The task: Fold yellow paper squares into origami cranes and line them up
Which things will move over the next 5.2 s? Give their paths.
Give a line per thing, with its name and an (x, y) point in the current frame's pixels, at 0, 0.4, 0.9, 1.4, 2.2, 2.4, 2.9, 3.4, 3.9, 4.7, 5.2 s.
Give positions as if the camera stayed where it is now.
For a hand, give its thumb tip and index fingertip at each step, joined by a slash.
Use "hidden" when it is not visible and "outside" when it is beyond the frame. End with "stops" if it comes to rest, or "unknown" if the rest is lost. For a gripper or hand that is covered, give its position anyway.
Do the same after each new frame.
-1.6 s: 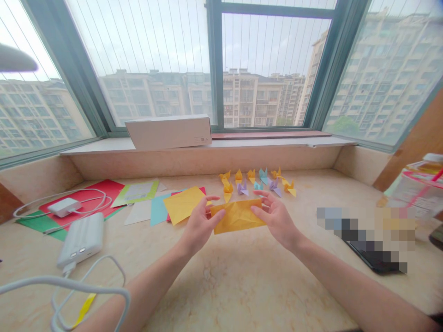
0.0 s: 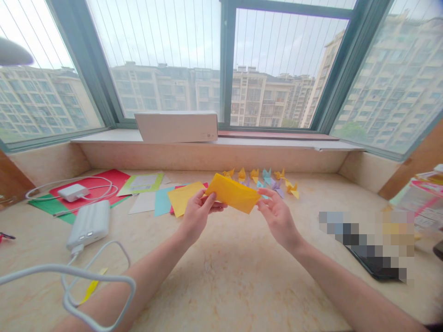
yellow origami paper: (234, 193) (235, 192) (236, 192) (236, 203) (243, 206) (243, 207) (243, 206) (243, 206) (240, 211) (245, 201) (235, 200)
left hand: (219, 193)/(217, 194) (214, 190)/(219, 195) (212, 190)/(223, 193) (213, 192)/(221, 191) (228, 204)/(235, 204) (228, 204)/(235, 204) (229, 204)/(234, 207) (227, 205)/(231, 196) (222, 208)/(231, 207) (228, 202)/(222, 195) (235, 208)/(241, 206)
right hand: (258, 201)/(258, 191) (258, 206)/(253, 208) (258, 203)/(251, 200) (263, 199)/(255, 194) (265, 200)/(259, 189) (262, 201)/(256, 191) (260, 201)/(259, 188) (260, 199)/(257, 190) (253, 206)/(254, 192) (260, 205)/(260, 203) (248, 223)/(243, 222)

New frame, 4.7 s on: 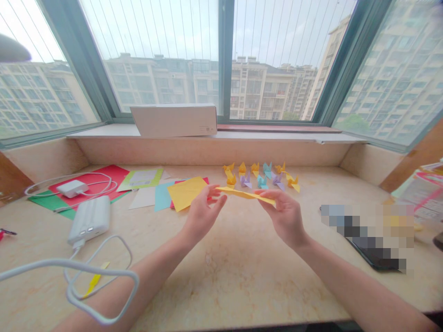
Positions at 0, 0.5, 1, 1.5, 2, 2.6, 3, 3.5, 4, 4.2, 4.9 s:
yellow origami paper: (245, 195) (235, 194) (237, 194) (233, 193) (230, 188) (229, 188) stops
left hand: (228, 196)/(222, 189) (235, 202)/(241, 200) (243, 216)/(245, 216) (240, 207)/(244, 206) (235, 203)/(239, 203) (234, 202)/(238, 202) (234, 203)/(238, 203) (234, 201)/(236, 200) stops
right hand: (260, 199)/(260, 197) (248, 217)/(243, 216) (250, 206)/(250, 201) (253, 202)/(250, 194) (251, 208)/(250, 196) (254, 203)/(251, 194) (255, 203)/(250, 200) (254, 203)/(253, 207) (253, 201)/(252, 190) (257, 197)/(250, 191) (250, 208)/(253, 200)

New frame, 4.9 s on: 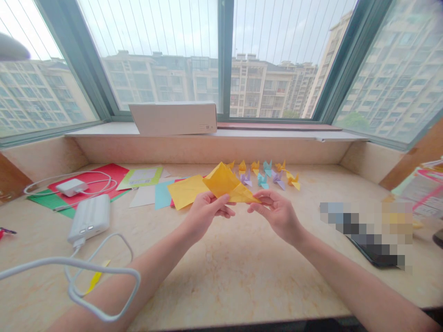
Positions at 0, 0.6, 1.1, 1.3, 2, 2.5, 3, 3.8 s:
yellow origami paper: (227, 184) (226, 184) (226, 184) (226, 184) (227, 187) (228, 188) (239, 192) (240, 199)
left hand: (232, 196)/(233, 198) (232, 197)/(233, 198) (237, 201)/(236, 201) (236, 200)/(236, 201) (238, 201)/(236, 209) (240, 204)/(238, 212) (240, 204)/(243, 222) (230, 195)/(240, 195)
right hand: (251, 206)/(254, 198) (253, 203)/(254, 200) (251, 205)/(251, 205) (251, 205)/(251, 206) (248, 209)/(241, 196) (248, 208)/(240, 202) (249, 204)/(251, 209) (246, 219)/(246, 214)

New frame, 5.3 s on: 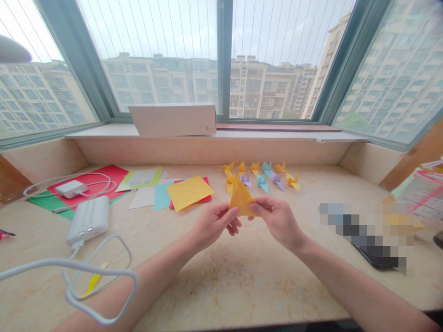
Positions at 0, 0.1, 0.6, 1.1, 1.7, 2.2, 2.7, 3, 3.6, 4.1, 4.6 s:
yellow origami paper: (240, 198) (241, 199) (244, 199) (245, 202) (239, 197) (236, 194) (232, 195) (236, 202) (238, 205) (243, 212) (241, 217)
left hand: (240, 209)/(239, 221) (240, 210)/(240, 221) (242, 212)/(242, 223) (244, 211)/(245, 226) (240, 206)/(243, 215) (236, 202)/(234, 202) (239, 205)/(231, 196) (240, 208)/(231, 207) (243, 213)/(239, 213) (245, 222)/(242, 210) (243, 219)/(242, 204)
right hand: (250, 204)/(246, 204) (251, 204)/(245, 202) (251, 205)/(245, 202) (253, 201)/(246, 206) (249, 204)/(243, 211) (248, 208)/(240, 219) (245, 211)/(234, 209) (243, 215)/(234, 209) (244, 216)/(237, 214) (247, 220)/(243, 196) (247, 217)/(238, 207)

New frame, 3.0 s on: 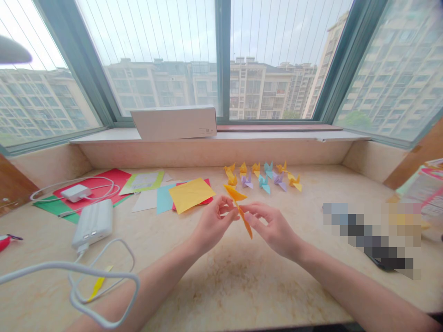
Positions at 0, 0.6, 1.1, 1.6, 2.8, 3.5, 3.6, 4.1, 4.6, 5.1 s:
yellow origami paper: (238, 204) (239, 206) (246, 213) (243, 219) (243, 209) (245, 212) (245, 215) (242, 209) (235, 200) (241, 198)
left hand: (241, 209)/(233, 208) (245, 214)/(241, 214) (248, 223)/(244, 211) (245, 221)/(244, 205) (237, 205)/(231, 191) (242, 209)/(242, 210) (241, 208)/(241, 212) (248, 216)/(247, 208) (231, 197)/(232, 198) (240, 203)/(240, 204)
right hand: (245, 216)/(236, 211) (246, 217)/(239, 215) (249, 221)/(245, 197) (249, 218)/(240, 208) (257, 202)/(247, 194) (253, 203)/(245, 204) (252, 205)/(244, 207) (252, 207)/(256, 195) (246, 215)/(244, 205) (248, 214)/(249, 209)

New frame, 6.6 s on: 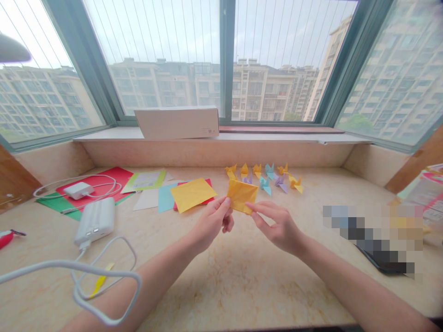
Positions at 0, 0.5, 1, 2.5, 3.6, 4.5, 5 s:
yellow origami paper: (242, 196) (246, 196) (252, 203) (252, 200) (248, 200) (254, 198) (252, 201)
left hand: (235, 198)/(229, 213) (242, 206)/(235, 220) (250, 215)/(247, 228) (243, 212)/(247, 204) (242, 208)/(241, 206) (245, 214)/(246, 211) (247, 214)/(243, 217)
right hand: (254, 216)/(243, 207) (262, 204)/(255, 207) (263, 201)/(258, 204) (264, 206)/(259, 205) (258, 212)/(257, 209) (263, 203)/(265, 203) (263, 204)/(267, 202)

